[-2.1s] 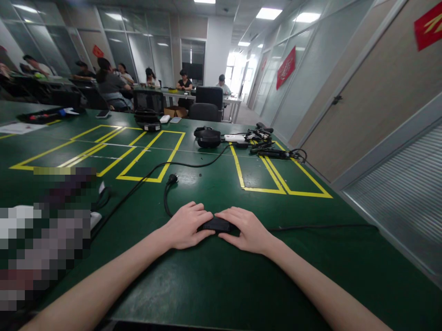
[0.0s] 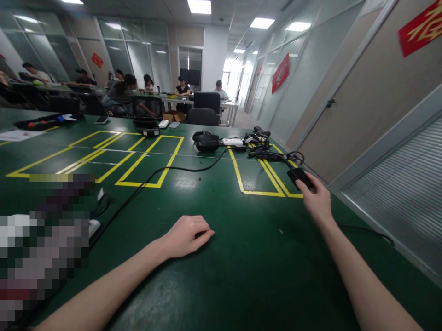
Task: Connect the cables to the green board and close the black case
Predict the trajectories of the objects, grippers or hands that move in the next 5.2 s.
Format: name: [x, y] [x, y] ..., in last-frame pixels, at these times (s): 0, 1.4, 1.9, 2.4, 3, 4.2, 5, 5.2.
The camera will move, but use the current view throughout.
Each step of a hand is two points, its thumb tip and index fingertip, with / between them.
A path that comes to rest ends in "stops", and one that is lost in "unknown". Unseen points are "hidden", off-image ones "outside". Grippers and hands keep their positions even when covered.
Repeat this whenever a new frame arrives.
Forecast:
green circuit board: hidden [305, 196] hidden hidden [224, 244] [218, 236] [218, 232] [218, 229]
black case lid: [300, 177] [309, 190] [308, 192] [274, 206] [204, 234] [209, 221] [215, 216] [216, 215]
black case base: [298, 181] [303, 200] [304, 196] [280, 214] [220, 259] [221, 240] stops
short black cable with plug: [287, 162] [285, 173] [285, 172] [255, 181] [204, 195] [175, 200] [174, 199] [170, 203]
long black cable: [363, 230] [379, 237] [378, 237] [356, 231] [314, 220] stops
left hand: [213, 232]/[205, 242] [212, 233]/[197, 244] [211, 234]/[197, 244] [212, 234]/[199, 244] [216, 245]/[216, 231] [211, 243]/[218, 222] [208, 229]/[213, 227] [208, 229]/[212, 227]
right hand: [294, 181]/[298, 173] [310, 189]/[311, 191] [299, 190]/[316, 183] unknown

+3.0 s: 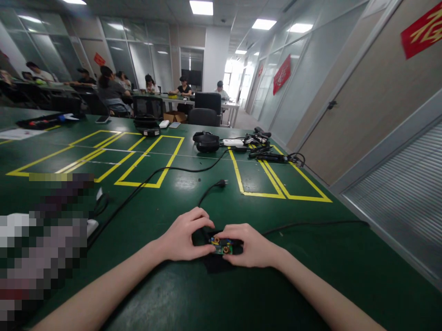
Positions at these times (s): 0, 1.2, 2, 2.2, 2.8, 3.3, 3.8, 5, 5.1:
green circuit board: [222, 246] [217, 238] [217, 234] [217, 231] [219, 225] [218, 228] [217, 229] [216, 224] [216, 224]
black case lid: [202, 236] [207, 223] [213, 218] [215, 216] [210, 210] [209, 207] [216, 212] stops
black case base: [218, 262] [220, 243] stops
short black cable with plug: [203, 197] [174, 201] [173, 200] [169, 204] [166, 201] stops
left hand: [215, 247]/[214, 233] [209, 245]/[216, 224] [207, 231]/[212, 229] [207, 231]/[211, 229] [200, 226]/[205, 226] [207, 232]/[211, 219] [204, 226]/[211, 222] [205, 225]/[201, 227] [205, 225]/[201, 226]
right hand: [225, 255]/[213, 241] [218, 243]/[210, 234] [220, 245]/[212, 224] [221, 239]/[213, 223] [231, 227]/[228, 221] [230, 226]/[230, 229] [230, 229]/[230, 231] [226, 230]/[230, 228] [226, 230]/[230, 227]

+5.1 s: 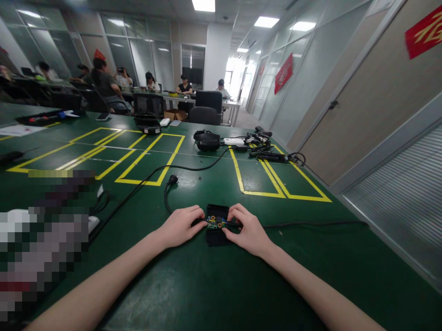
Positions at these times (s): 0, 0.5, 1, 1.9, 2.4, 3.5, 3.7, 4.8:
green circuit board: [216, 222] [219, 221] [221, 237] [216, 227] [216, 227] [217, 229] [217, 229] hidden
black case lid: [218, 211] [218, 211] [218, 211] [218, 211] [218, 211] [220, 214] [219, 215] [216, 224]
left hand: [205, 223]/[201, 224] [206, 222]/[203, 224] [212, 255]/[210, 232] [202, 225]/[202, 229] [199, 231]/[201, 233] [206, 237]/[210, 220] [205, 237]/[209, 221] [206, 236]/[209, 224]
right hand: [226, 228]/[230, 226] [234, 219]/[236, 225] [233, 230]/[236, 235] [231, 230]/[229, 230] [233, 230]/[231, 236] [227, 219]/[226, 211] [227, 219]/[227, 213] [230, 231]/[226, 229]

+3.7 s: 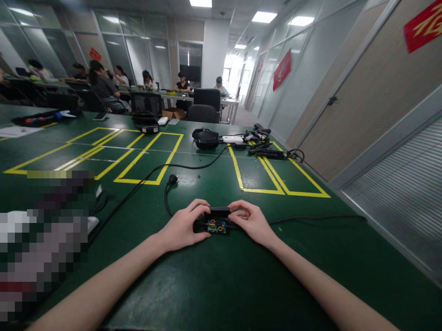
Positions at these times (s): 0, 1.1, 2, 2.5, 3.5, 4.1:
black case lid: [219, 212] [216, 222] [218, 226] [216, 227] [216, 225] [266, 185]
black case base: [217, 232] [217, 230] [219, 232] [216, 234] [216, 232] [265, 190]
short black cable with plug: [166, 198] [166, 198] [164, 202] [164, 204] [161, 204] [218, 169]
long black cable: [311, 218] [311, 218] [312, 222] [312, 221] [310, 215] [337, 216]
left hand: [205, 235]/[209, 218] [206, 234]/[209, 222] [215, 234]/[213, 228] [217, 223]/[210, 234] [219, 233]/[214, 230] [210, 223]/[216, 213]
right hand: [226, 217]/[227, 211] [230, 228]/[226, 227] [222, 234]/[218, 226] [224, 237]/[216, 234] [222, 232]/[217, 226] [262, 192]/[260, 180]

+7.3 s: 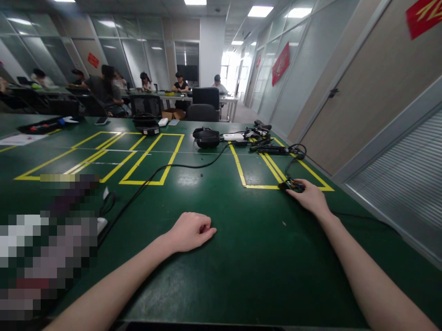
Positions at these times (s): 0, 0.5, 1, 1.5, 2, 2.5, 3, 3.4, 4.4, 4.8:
green circuit board: hidden [222, 249] [222, 239] [221, 240] [218, 233] [218, 228] [219, 226] [218, 223] [218, 221] [218, 231]
black case lid: hidden [210, 234] [214, 222] [218, 219] [219, 217] [217, 212] stops
black case base: hidden [227, 266] [221, 239] stops
short black cable with plug: hidden [200, 193] [180, 199] [179, 199] [176, 198] stops
left hand: [214, 230]/[201, 237] [223, 257]/[217, 232] [221, 259]/[221, 218] [221, 260]/[216, 233] [217, 241]/[221, 225] [207, 227]/[211, 222] [208, 227]/[213, 222] [207, 222]/[213, 216] [207, 220]/[209, 220] [203, 228]/[204, 228]

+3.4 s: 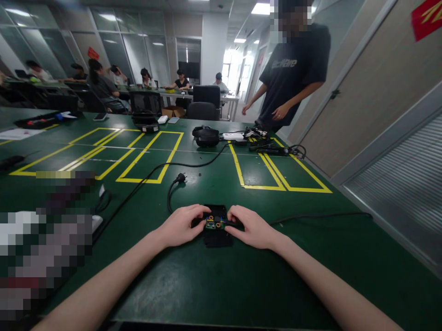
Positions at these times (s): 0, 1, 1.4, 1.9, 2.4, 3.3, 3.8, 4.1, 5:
green circuit board: [215, 222] [214, 221] [215, 231] [214, 232] [215, 227] [216, 224] [216, 224] [216, 224] hidden
black case lid: [215, 210] [215, 210] [215, 210] [215, 210] [215, 210] [215, 210] [216, 210] [216, 211] [217, 221]
black case base: [218, 239] [218, 239] [218, 239] [218, 239] [215, 233] [216, 229] stops
left hand: [204, 222]/[211, 215] [203, 219]/[206, 220] [200, 227]/[201, 228] [198, 230]/[199, 231] [199, 227]/[198, 230] [202, 213]/[201, 220] [203, 212]/[203, 213] [203, 212]/[203, 214] [207, 219]/[206, 217]
right hand: [227, 227]/[232, 225] [222, 230]/[229, 221] [229, 227]/[236, 233] [228, 229]/[230, 234] [229, 226]/[229, 226] [234, 216]/[227, 217] [227, 213]/[224, 208] [226, 213]/[224, 208] [230, 223]/[222, 221]

